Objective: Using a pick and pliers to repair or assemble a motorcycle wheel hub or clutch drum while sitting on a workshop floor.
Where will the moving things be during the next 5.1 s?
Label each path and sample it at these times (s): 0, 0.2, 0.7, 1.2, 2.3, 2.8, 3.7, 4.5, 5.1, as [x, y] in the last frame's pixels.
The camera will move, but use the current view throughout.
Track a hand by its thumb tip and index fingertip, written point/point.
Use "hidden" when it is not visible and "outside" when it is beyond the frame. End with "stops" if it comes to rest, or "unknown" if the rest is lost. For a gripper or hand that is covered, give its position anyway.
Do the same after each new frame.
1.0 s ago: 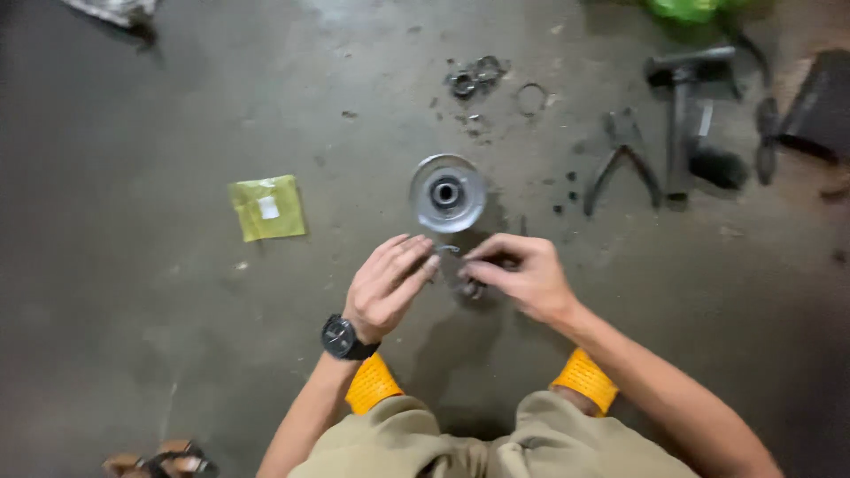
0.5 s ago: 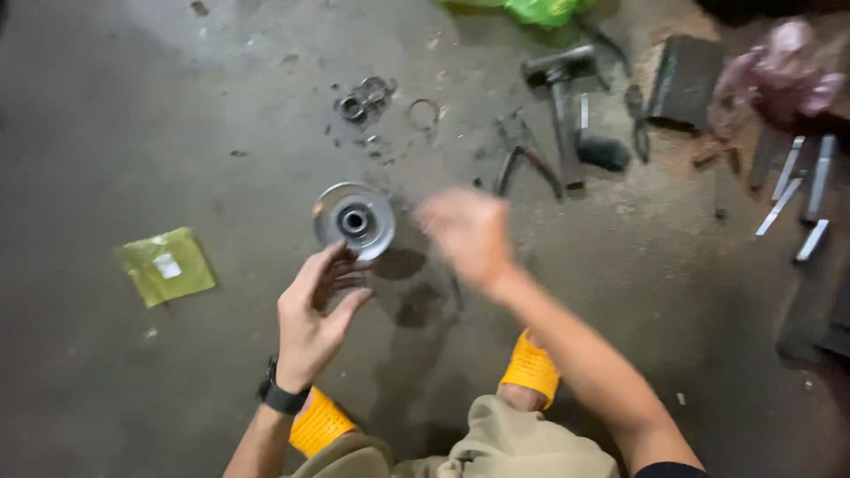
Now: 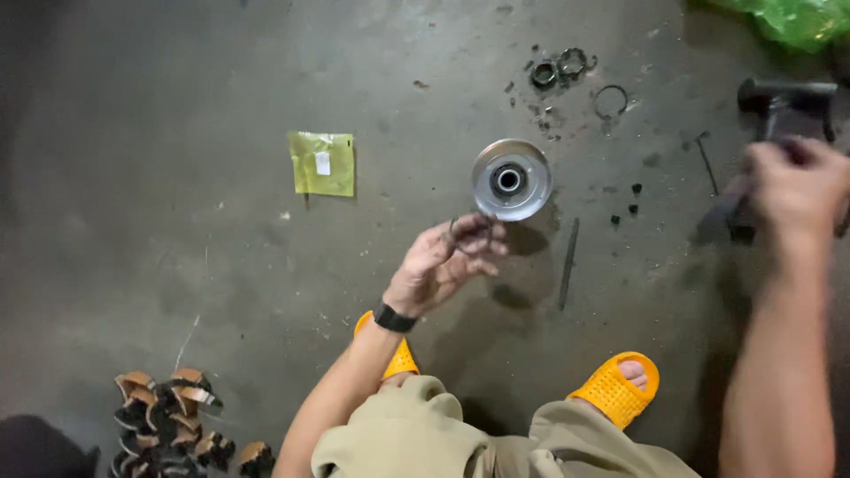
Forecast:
dark-handled snap ring pliers: [750, 193] [771, 217] [579, 188] [555, 188] [550, 187] [551, 187] [552, 185] [549, 183] [557, 192]
thin black snap ring: [469, 232] [465, 187] [482, 182] [497, 176] [496, 178] [497, 178] [497, 178] hidden hidden
left hand: [445, 243]/[486, 217] [473, 213]/[460, 158] [476, 186]/[490, 157] [485, 202]/[502, 157] [487, 203]/[503, 159] [493, 202]/[503, 139] [487, 173]/[483, 155] [493, 190]/[500, 165] [489, 193]/[497, 169]
right hand: [755, 156]/[756, 157] [767, 213]/[743, 208] [588, 232]/[576, 156] [579, 227]/[549, 170] [577, 225]/[542, 171] [580, 221]/[546, 175] [585, 213]/[546, 178] [580, 215]/[544, 173] [582, 216]/[555, 186]

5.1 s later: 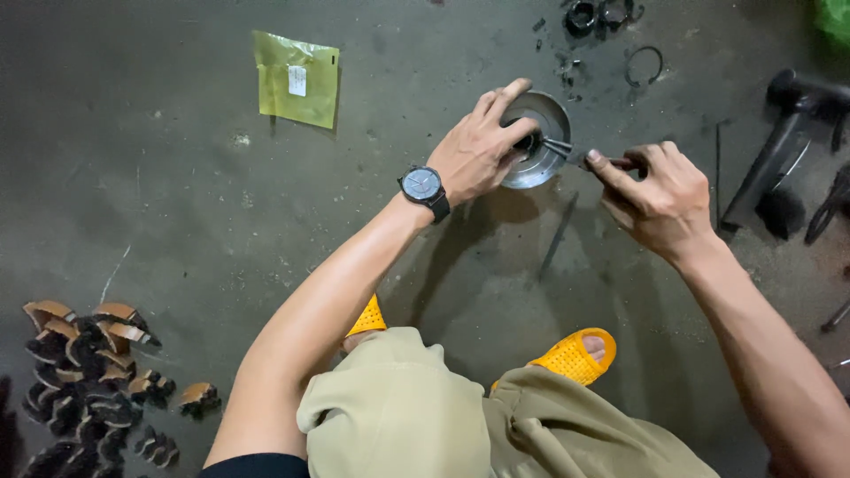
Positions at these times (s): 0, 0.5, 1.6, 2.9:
round silver metal drum: [529, 139] [530, 138] [529, 138] [525, 230]
dark-handled snap ring pliers: [592, 162] [594, 151] [585, 170] [705, 220]
left hand: [513, 153]/[530, 127] [516, 153]/[532, 126] [521, 152]/[533, 127] [508, 177]/[532, 199]
right hand: [609, 191]/[591, 155] [614, 183]/[592, 147] [604, 208]/[580, 165] [556, 243]/[541, 220]

